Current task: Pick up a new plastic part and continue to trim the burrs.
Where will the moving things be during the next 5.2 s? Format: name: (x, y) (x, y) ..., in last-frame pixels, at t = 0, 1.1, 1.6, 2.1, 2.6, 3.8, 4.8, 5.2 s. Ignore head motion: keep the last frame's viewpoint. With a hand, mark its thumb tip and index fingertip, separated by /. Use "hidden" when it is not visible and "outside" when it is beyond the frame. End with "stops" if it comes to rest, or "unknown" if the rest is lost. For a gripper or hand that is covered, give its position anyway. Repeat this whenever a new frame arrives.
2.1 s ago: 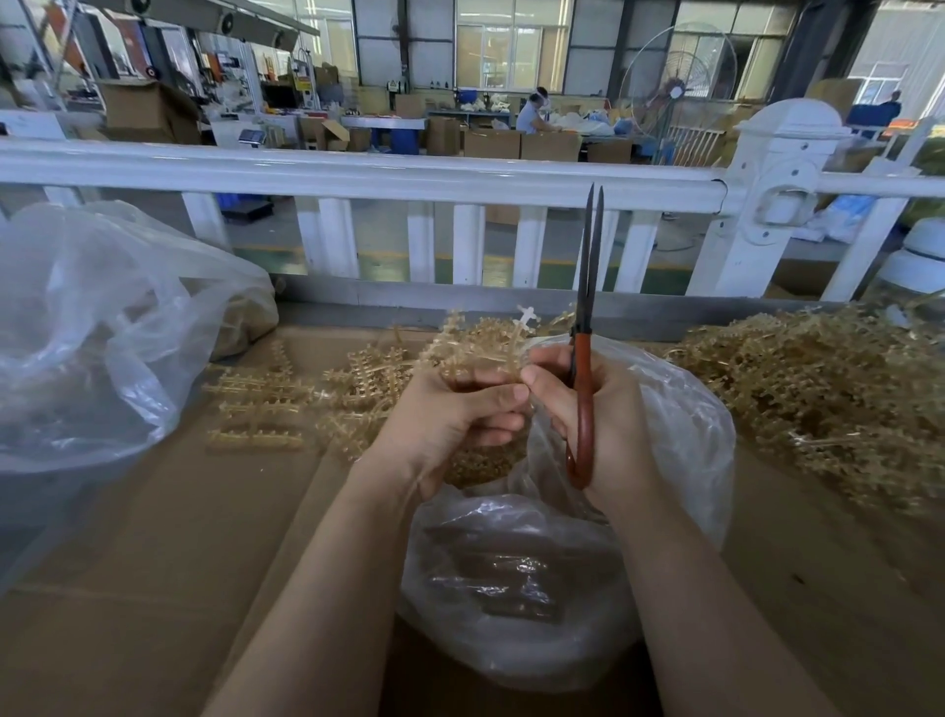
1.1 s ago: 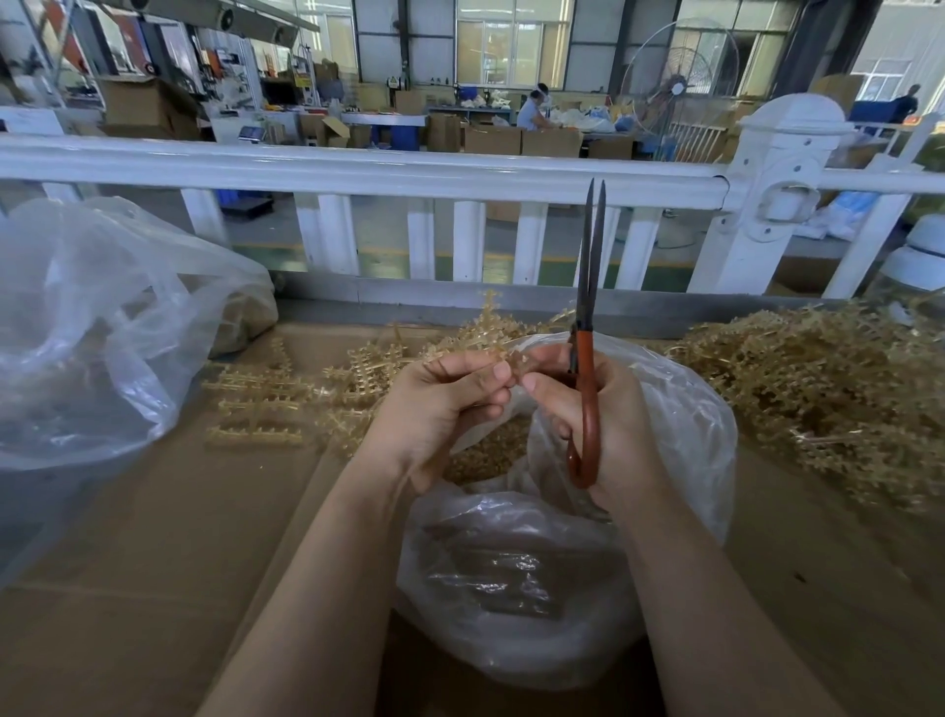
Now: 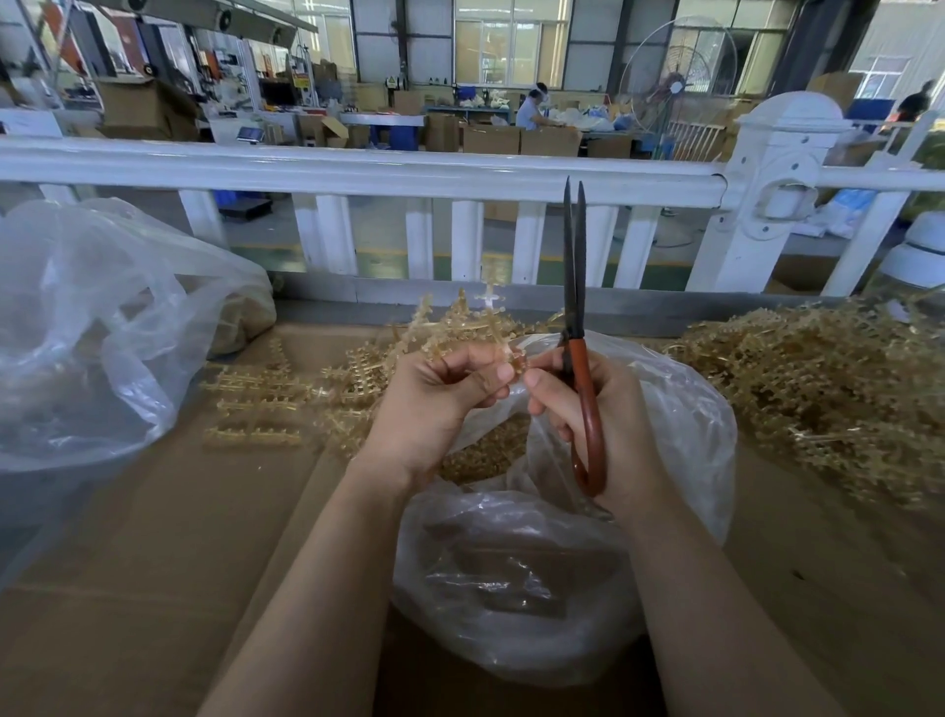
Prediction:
red-handled scissors: (574, 337) (578, 337) (616, 326) (582, 331) (570, 334) (530, 392) stops
gold plastic sprig: (487, 343) (512, 424) (538, 379) (504, 391) (508, 398) (447, 351) stops
left hand: (509, 372)/(515, 364) (474, 357)/(489, 344) (544, 358)/(537, 387) (507, 389)/(509, 382) (524, 382)/(506, 393) (459, 360)/(459, 350) (461, 355)/(457, 352) (466, 363)/(467, 352)
right hand: (524, 375)/(528, 371) (529, 367)/(519, 367) (552, 361)/(550, 342) (526, 378)/(530, 359) (522, 378)/(526, 362) (496, 431)/(528, 405) (495, 427)/(523, 406) (495, 421)/(524, 399)

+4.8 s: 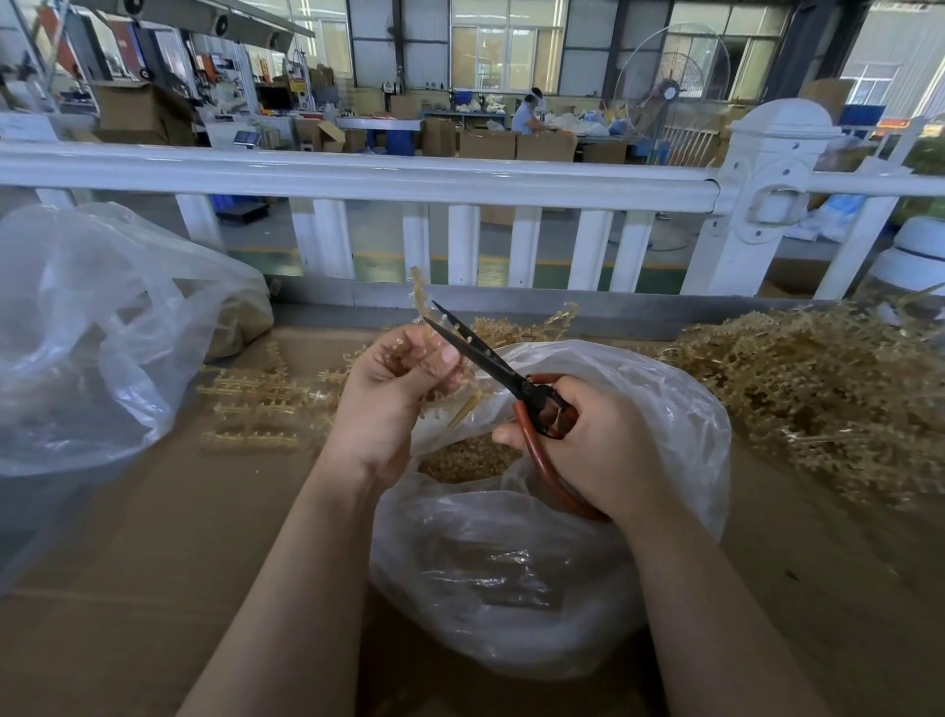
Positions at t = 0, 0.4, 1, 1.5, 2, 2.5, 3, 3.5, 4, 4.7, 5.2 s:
gold plastic sprig: (439, 350) (439, 353) (442, 354) (445, 357) (448, 359) (457, 366) (460, 366) (459, 369) (448, 362) (466, 372) (468, 375)
left hand: (457, 358)/(453, 356) (462, 366)/(463, 356) (465, 371)/(466, 360) (467, 374)/(467, 361) (462, 365)/(464, 360) (474, 374)/(474, 363) (476, 373)/(474, 364) (459, 358)/(461, 364) (445, 348)/(447, 348) (476, 373)/(475, 374) (475, 370)/(472, 374)
right hand: (491, 430)/(518, 408) (491, 424)/(519, 402) (490, 429)/(513, 406) (488, 426)/(520, 405) (488, 428)/(519, 410) (487, 424)/(519, 399) (492, 426)/(519, 402) (490, 428)/(519, 405) (502, 414)/(529, 395) (492, 424)/(520, 398) (494, 420)/(516, 395)

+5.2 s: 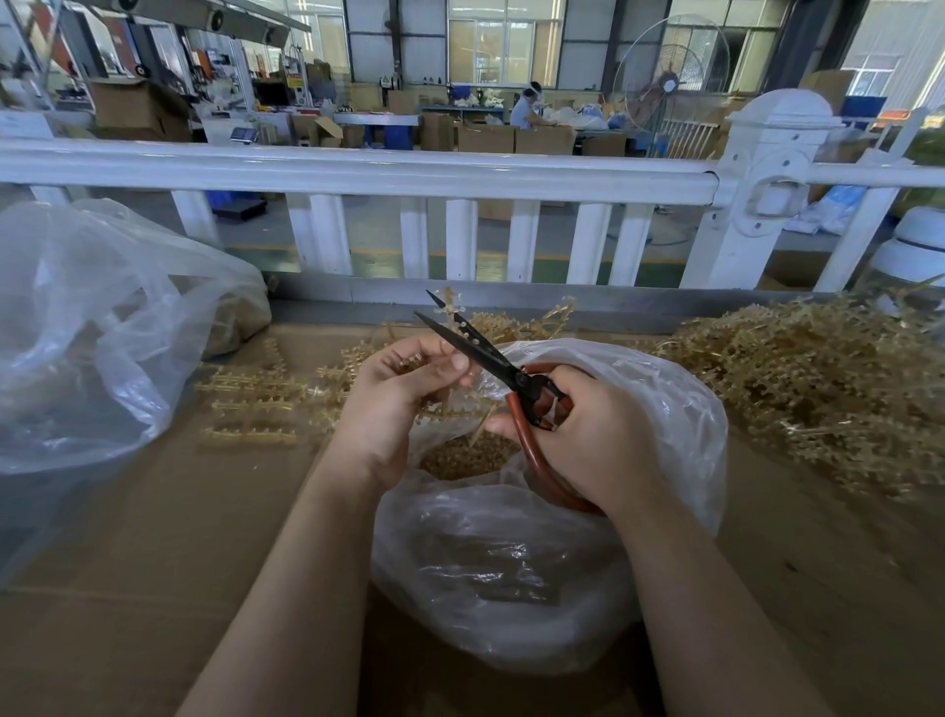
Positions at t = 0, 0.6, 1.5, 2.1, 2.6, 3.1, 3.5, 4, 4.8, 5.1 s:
red-handled scissors: (523, 384) (540, 361) (543, 347) (521, 347) (512, 378) (508, 384) stops
left hand: (471, 365)/(467, 368) (464, 363)/(465, 360) (482, 363)/(475, 371) (463, 353)/(458, 354) (455, 350)/(452, 364) (462, 359)/(471, 353) (464, 360)/(470, 363) (462, 357)/(468, 351) (448, 354)/(450, 344) (438, 356)/(445, 354)
right hand: (489, 415)/(513, 389) (507, 385)/(525, 388) (507, 374)/(519, 349) (491, 381)/(502, 371) (480, 417)/(511, 391) stops

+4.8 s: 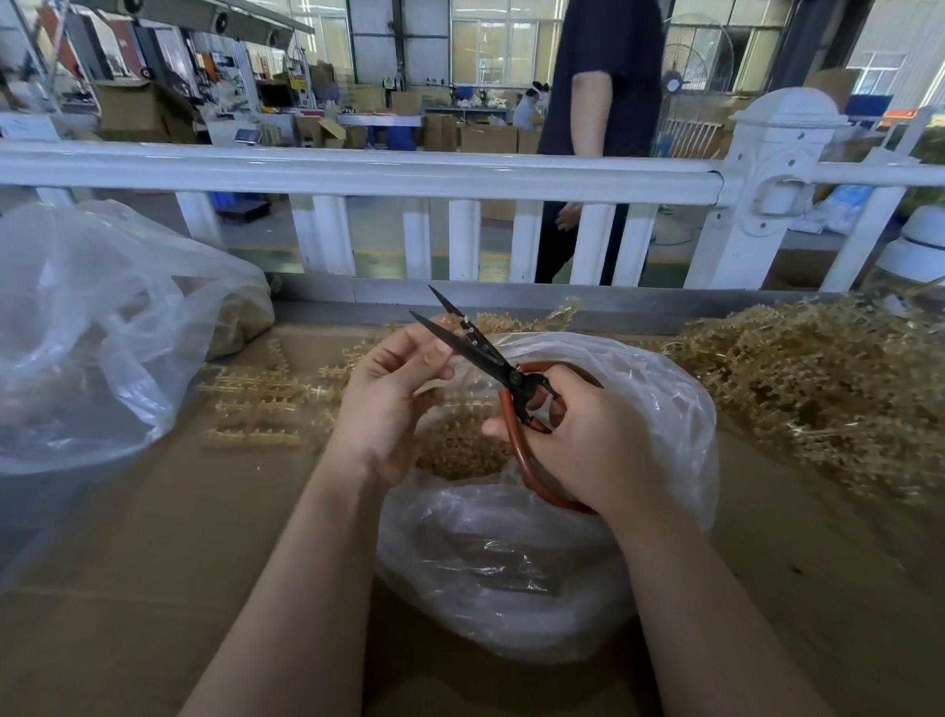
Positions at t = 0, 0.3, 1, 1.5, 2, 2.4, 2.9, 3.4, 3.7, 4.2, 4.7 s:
red-handled scissors: (514, 381) (511, 385) (511, 383) (511, 382) (510, 384) (514, 383) (515, 382) (533, 363) (543, 354) (547, 355) (615, 331)
gold plastic sprig: (462, 373) (459, 377) (465, 379) (466, 381) (466, 382) (468, 381) (470, 381) (477, 382) (486, 383) (491, 388) (533, 371)
left hand: (455, 354)/(456, 344) (444, 356)/(451, 354) (456, 358)/(463, 353) (465, 362)/(479, 357) (461, 360)/(467, 346) (466, 352)/(473, 345) (463, 357)/(474, 350) (457, 354)/(470, 355) (462, 353)/(472, 351) (449, 322)/(471, 336) (512, 396)/(516, 396)
right hand: (485, 420)/(517, 399) (481, 421)/(511, 397) (481, 420)/(512, 391) (483, 420)/(514, 396) (480, 421)/(512, 392) (482, 421)/(522, 398) (485, 421)/(516, 397) (495, 399)/(519, 392) (508, 385)/(524, 374) (506, 390)/(511, 386) (557, 353)/(557, 351)

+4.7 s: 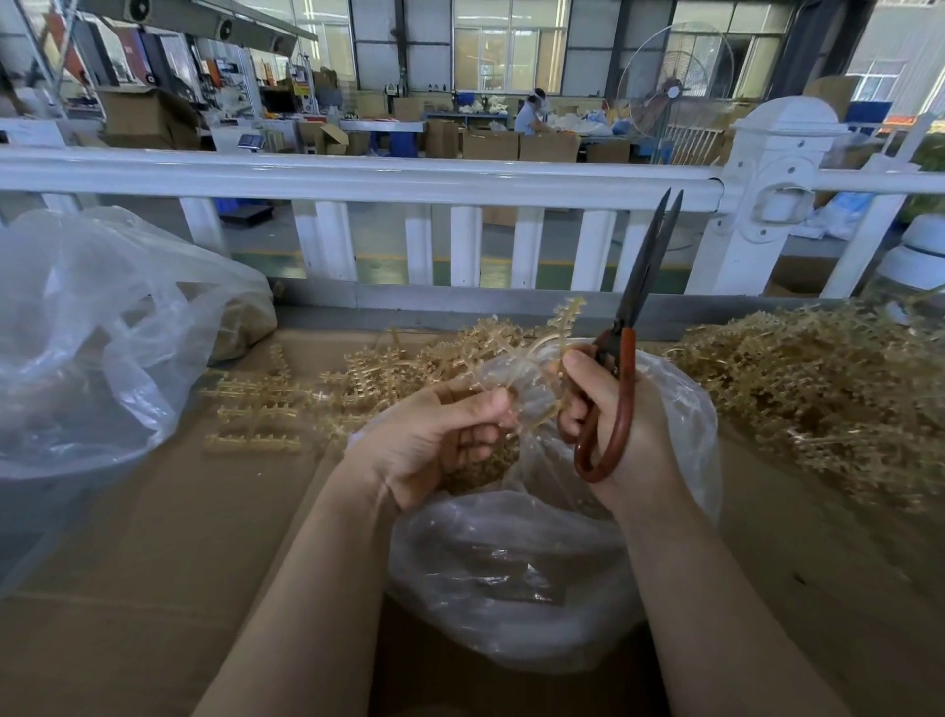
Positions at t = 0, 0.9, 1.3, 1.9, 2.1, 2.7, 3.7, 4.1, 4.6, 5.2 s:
red-handled scissors: (619, 337) (588, 338) (567, 346) (525, 387) (523, 388) (524, 388) (528, 385) (537, 373) (524, 386) (526, 388)
gold plastic sprig: (537, 377) (505, 373) (449, 347) (429, 336) (423, 336) (423, 334) (425, 334) (437, 343) (440, 360) (437, 363)
left hand: (517, 401)/(520, 401) (509, 398)/(515, 392) (486, 368)/(482, 360) (468, 363)/(460, 362) (465, 366)/(453, 367) (466, 360)/(461, 350) (466, 359)/(458, 339) (455, 349)/(460, 344) (447, 345)/(450, 350) (454, 360)/(459, 349)
right hand: (561, 359)/(562, 356) (537, 373)/(537, 370) (523, 369)/(540, 368) (489, 420)/(521, 403) (487, 423)/(520, 405) (487, 424)/(516, 401) (490, 419)/(515, 408) (506, 402)/(531, 406) (495, 416)/(525, 400) (493, 421)/(532, 404)

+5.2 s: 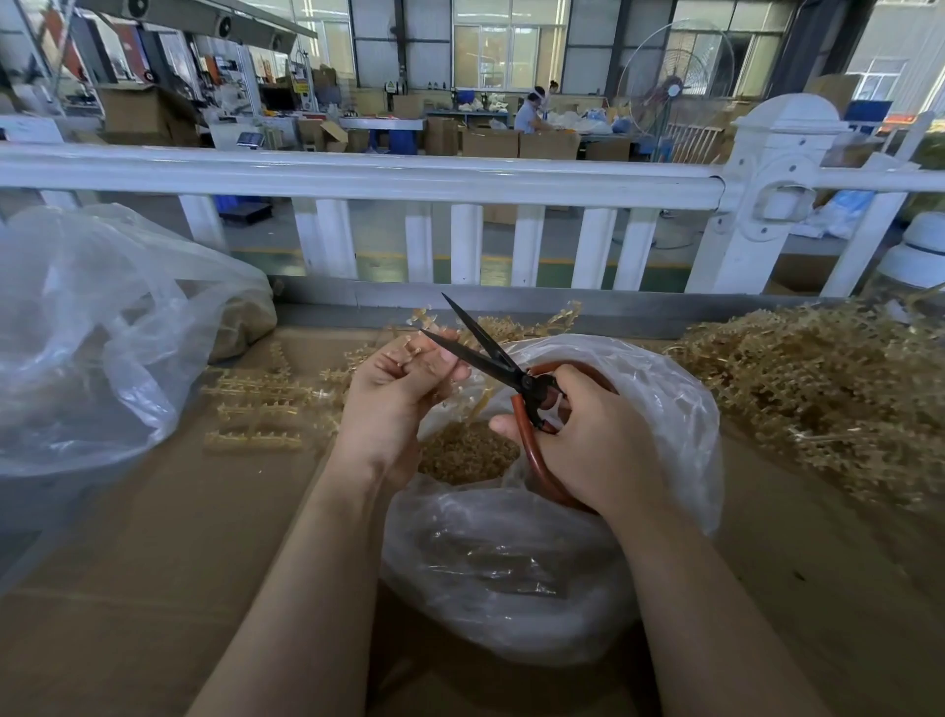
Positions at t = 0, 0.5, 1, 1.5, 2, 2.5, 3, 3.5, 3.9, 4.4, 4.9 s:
gold plastic sprig: (437, 361) (433, 357) (433, 355) (432, 353) (437, 361) (446, 365) (450, 373) (464, 381) stops
right hand: (492, 419)/(532, 402) (489, 414)/(531, 400) (490, 408)/(529, 405) (495, 410)/(531, 409) (492, 414)/(529, 404) (495, 405)/(530, 404) (494, 413)/(525, 399) (497, 409)/(532, 396) (484, 417)/(523, 392) (480, 430)/(516, 399) (480, 421)/(508, 387)

